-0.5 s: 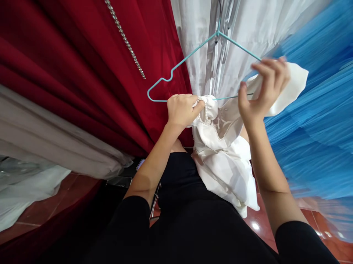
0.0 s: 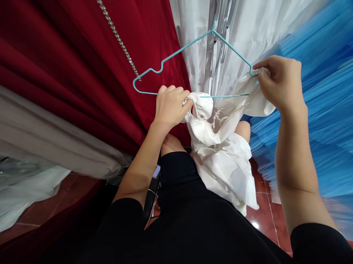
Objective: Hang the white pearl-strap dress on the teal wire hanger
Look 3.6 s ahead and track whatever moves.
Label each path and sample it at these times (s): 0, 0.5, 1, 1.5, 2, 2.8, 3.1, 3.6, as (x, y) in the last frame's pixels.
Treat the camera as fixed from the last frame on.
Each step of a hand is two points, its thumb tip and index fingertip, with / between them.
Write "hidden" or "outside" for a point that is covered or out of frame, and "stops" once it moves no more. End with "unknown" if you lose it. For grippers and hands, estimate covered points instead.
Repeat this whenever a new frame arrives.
white pearl-strap dress: (220, 143) (219, 141) (217, 149) (215, 149) (214, 149) (219, 140) (216, 142) (216, 144)
left hand: (189, 99)/(186, 105) (192, 98)/(188, 106) (195, 102)/(194, 103) (157, 107)/(145, 107) (180, 69)/(170, 64) (207, 102)/(203, 107) (204, 101)/(200, 106) (205, 103)/(205, 95)
right hand: (258, 63)/(253, 71) (276, 99)/(279, 91) (219, 92)/(220, 103) (222, 95)/(226, 106) (220, 96)/(224, 107) (303, 76)/(321, 73) (265, 70)/(267, 61) (212, 93)/(213, 104)

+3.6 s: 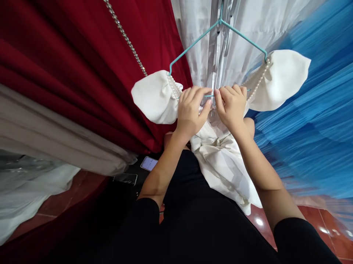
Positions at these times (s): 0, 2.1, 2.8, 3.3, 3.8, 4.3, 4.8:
white pearl-strap dress: (220, 143) (220, 143) (219, 148) (219, 148) (210, 147) stops
teal wire hanger: (219, 64) (212, 62) (215, 62) (214, 63) (215, 63) (214, 63) (211, 62)
left hand: (208, 100)/(208, 92) (188, 97)/(192, 102) (192, 100)/(194, 103) (175, 114)/(176, 105) (111, 75)/(102, 59) (143, 47)/(144, 22) (144, 44)/(148, 16)

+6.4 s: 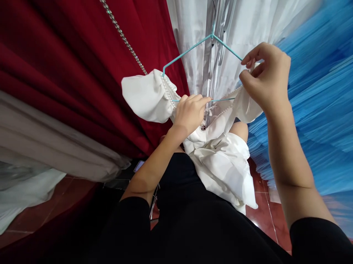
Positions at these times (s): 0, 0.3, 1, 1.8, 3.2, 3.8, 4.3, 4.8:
white pearl-strap dress: (214, 143) (213, 144) (211, 142) (217, 144) (214, 149) (215, 153) (208, 150) (213, 150)
left hand: (202, 104)/(210, 100) (201, 106)/(208, 103) (133, 73)/(131, 57) (198, 104)/(197, 105) (194, 103)/(193, 106) (165, 119)/(164, 112) (128, 61)/(123, 42) (210, 100)/(209, 105)
right hand: (251, 75)/(245, 67) (215, 87)/(213, 91) (203, 95)/(210, 104) (208, 98)/(212, 108) (217, 94)/(219, 94) (215, 94)/(225, 104) (217, 98)/(229, 107) (218, 100)/(224, 108)

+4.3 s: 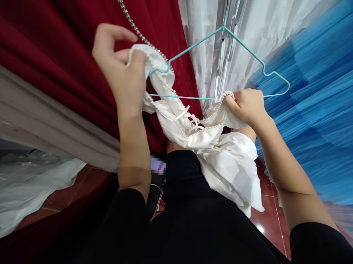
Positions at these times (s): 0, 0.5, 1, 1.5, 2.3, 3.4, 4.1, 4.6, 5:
white pearl-strap dress: (214, 148) (219, 148) (221, 144) (217, 144) (218, 143) (224, 145) (224, 145) (223, 149) (220, 149)
teal wire hanger: (219, 67) (221, 68) (218, 68) (218, 67) (219, 68) (217, 68) (210, 67) (220, 67) (217, 67)
left hand: (140, 60)/(135, 42) (217, 98)/(217, 103) (218, 100)/(213, 106) (219, 100)/(215, 105) (173, 83)/(175, 64) (200, 102)/(204, 98) (192, 98)/(198, 97) (202, 103)/(209, 99) (197, 105)/(205, 97)
right hand: (225, 96)/(238, 105) (226, 98)/(232, 106) (287, 104)/(300, 98) (252, 73)/(257, 48) (212, 92)/(220, 105) (218, 94)/(214, 89) (295, 83)/(290, 71) (239, 96)/(236, 81) (224, 93)/(230, 102)

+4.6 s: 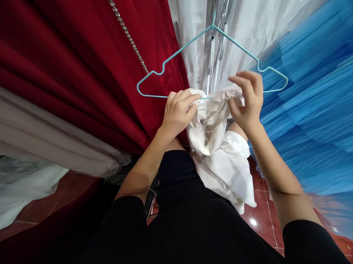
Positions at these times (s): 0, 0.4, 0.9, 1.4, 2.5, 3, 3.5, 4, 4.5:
white pearl-strap dress: (216, 148) (214, 148) (208, 146) (210, 147) (216, 137) (211, 140) (210, 140) (209, 136) (209, 135)
left hand: (194, 103)/(202, 98) (189, 104)/(198, 96) (122, 86)/(121, 90) (173, 64)/(173, 45) (204, 101)/(201, 107) (201, 100)/(200, 105) (194, 93)/(192, 78) (119, 76)/(119, 60) (125, 69)/(131, 66)
right hand: (231, 95)/(227, 80) (216, 92)/(222, 101) (220, 94)/(229, 101) (218, 98)/(227, 104) (297, 76)/(318, 64) (240, 68)/(239, 58) (209, 85)/(216, 103) (207, 90)/(218, 105) (208, 89)/(218, 104)

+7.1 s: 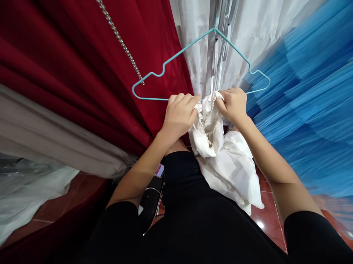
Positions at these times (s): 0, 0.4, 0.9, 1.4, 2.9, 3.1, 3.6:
white pearl-strap dress: (220, 150) (220, 151) (209, 147) (209, 148) (218, 140) (216, 142) (214, 143)
teal wire hanger: (210, 68) (216, 68) (218, 68) (215, 68) stops
left hand: (195, 107)/(203, 98) (173, 122)/(174, 113) (130, 75)/(120, 58) (139, 71)/(140, 57) (209, 101)/(203, 111) (210, 101)/(204, 110) (207, 102)/(209, 100)
right hand: (218, 97)/(221, 103) (227, 99)/(234, 103) (227, 101)/(235, 106) (224, 102)/(232, 106) (297, 68)/(308, 57) (273, 65)/(273, 59) (213, 88)/(218, 104)

